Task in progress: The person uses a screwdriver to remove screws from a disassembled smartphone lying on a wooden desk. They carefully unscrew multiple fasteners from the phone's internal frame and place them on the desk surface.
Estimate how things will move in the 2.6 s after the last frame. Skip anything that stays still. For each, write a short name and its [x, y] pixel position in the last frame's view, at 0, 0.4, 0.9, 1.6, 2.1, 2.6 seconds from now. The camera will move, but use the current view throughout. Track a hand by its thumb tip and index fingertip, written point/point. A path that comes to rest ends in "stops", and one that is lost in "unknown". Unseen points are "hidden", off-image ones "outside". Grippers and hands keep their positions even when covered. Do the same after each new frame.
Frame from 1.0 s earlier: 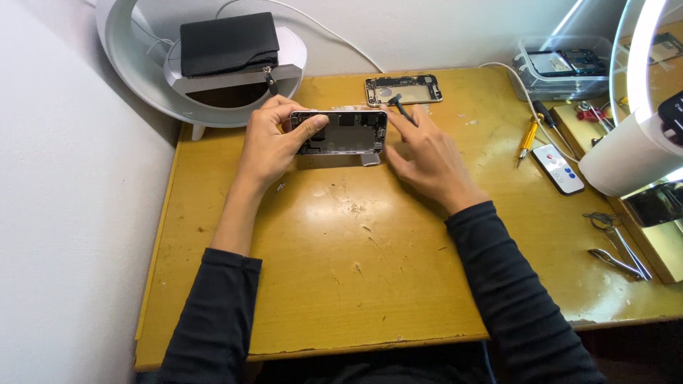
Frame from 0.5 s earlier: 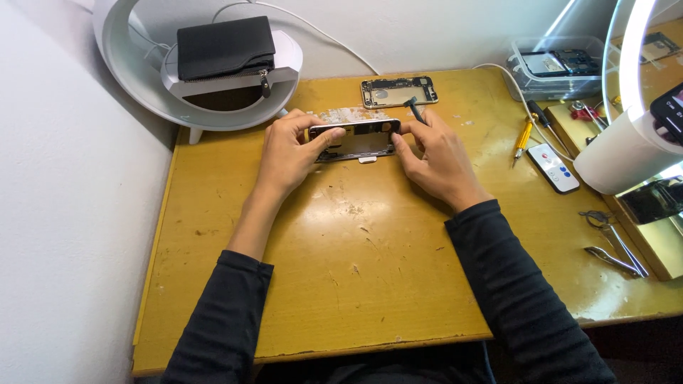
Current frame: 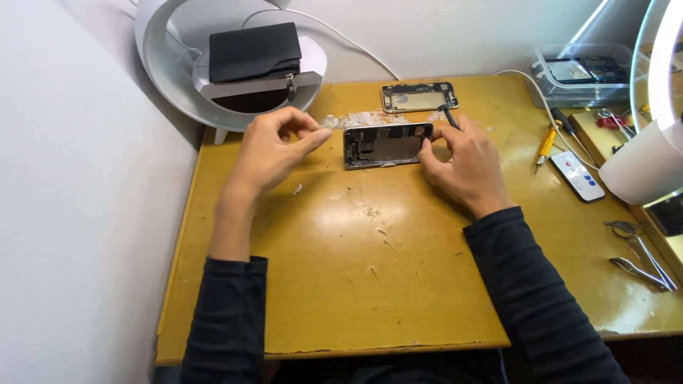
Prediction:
small black screwdriver: [449, 116] [472, 106] [489, 99] [410, 140] [420, 136] [445, 125]
tiny silver metal bracket: [298, 189] [298, 189] [303, 187] [377, 169] [379, 164] [401, 158]
left hand: [325, 141]/[318, 133] [292, 193]/[280, 181] [300, 197]/[297, 191] [371, 180]/[378, 170] [377, 169]/[376, 159] [367, 169]/[369, 163]
right hand: [425, 144]/[429, 142] [432, 134]/[438, 117] [444, 124]/[453, 97] [385, 173]/[378, 164] [392, 169]/[389, 163] [412, 160]/[412, 157]

